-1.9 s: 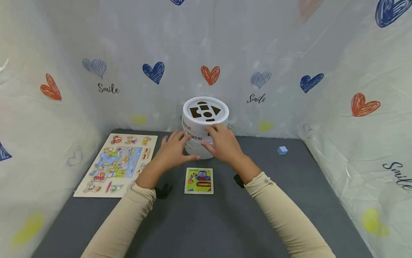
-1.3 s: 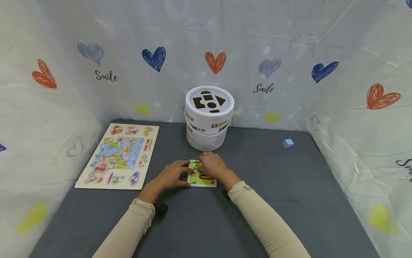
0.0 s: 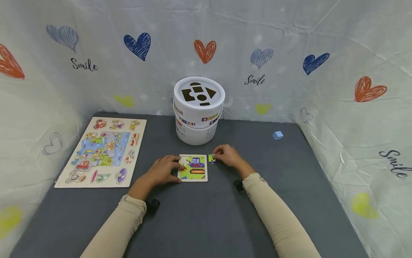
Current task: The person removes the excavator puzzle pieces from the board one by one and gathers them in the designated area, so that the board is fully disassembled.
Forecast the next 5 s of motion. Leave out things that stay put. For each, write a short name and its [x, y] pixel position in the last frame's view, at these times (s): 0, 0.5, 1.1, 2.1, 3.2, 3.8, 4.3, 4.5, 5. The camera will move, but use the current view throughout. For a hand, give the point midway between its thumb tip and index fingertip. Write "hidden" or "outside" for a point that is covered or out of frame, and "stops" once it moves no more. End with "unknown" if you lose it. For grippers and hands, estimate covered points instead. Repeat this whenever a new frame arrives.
puzzle piece with purple cab: [194, 161] [194, 161] [194, 160] [219, 157] hidden hidden hidden [222, 160] [222, 160]
green corner puzzle piece with cab edge: [202, 161] [202, 161] [202, 161] [202, 161] [202, 160] [202, 160] [211, 156] [222, 155] [231, 159]
right hand: [212, 155] [209, 155] [190, 160] [217, 153] [199, 160] [197, 163] [204, 159] [216, 158] [227, 160]

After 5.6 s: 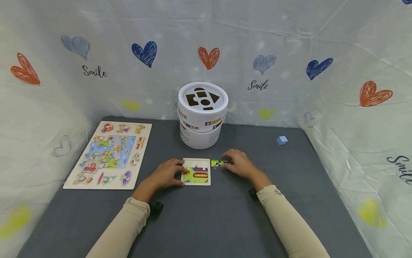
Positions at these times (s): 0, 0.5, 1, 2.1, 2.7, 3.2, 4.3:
green puzzle piece with excavator bucket: [189, 171] [189, 171] [190, 170] [215, 171] [215, 172] hidden hidden
right hand: [219, 162] [190, 169] [190, 170] [215, 169] [214, 169] [196, 170] [195, 168]

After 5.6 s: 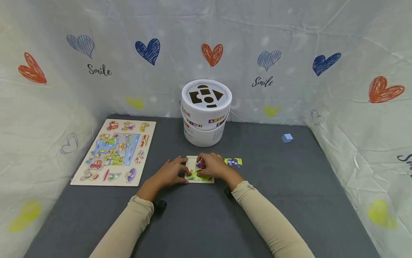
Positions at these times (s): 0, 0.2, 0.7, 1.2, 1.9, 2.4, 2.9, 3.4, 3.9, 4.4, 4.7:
purple and red center puzzle piece: [201, 165] [201, 165] [200, 165] [201, 165] [223, 162] [228, 169] hidden hidden hidden [228, 170] [228, 170]
puzzle piece with red track: [208, 170] [208, 170] [208, 170] [208, 170] [208, 170] [208, 170] [208, 170] [209, 169] [216, 161] [239, 170] [238, 170]
right hand: [195, 168] [196, 169] [195, 168] [196, 167] [219, 158] [228, 166] [214, 166] [208, 170] [215, 164] [239, 169] [238, 170]

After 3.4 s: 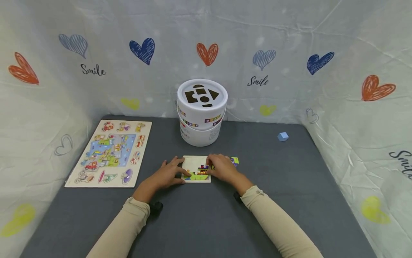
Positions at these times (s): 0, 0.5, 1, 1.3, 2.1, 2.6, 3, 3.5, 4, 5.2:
puzzle piece with red track: [205, 168] [212, 161] [235, 169] stops
green and blue corner puzzle piece: [188, 177] [188, 177] [188, 177] [188, 177] [188, 177] [189, 175] [207, 172] [216, 181] hidden [215, 182]
green edge puzzle piece: [196, 177] [196, 177] [196, 177] [196, 177] [196, 177] [196, 177] [196, 177] [196, 177] [197, 176] [225, 176]
right hand: [205, 170] [212, 164] [236, 168] [235, 169] [188, 173] [187, 173] [206, 168] [213, 176] [196, 174] [223, 173]

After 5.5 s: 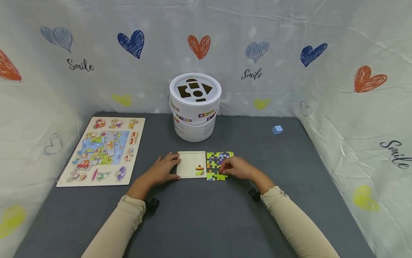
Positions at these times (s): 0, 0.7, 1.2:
green corner puzzle piece with track edge: [200, 171] [200, 171] [219, 163]
right hand: [220, 173] [199, 168] [215, 162]

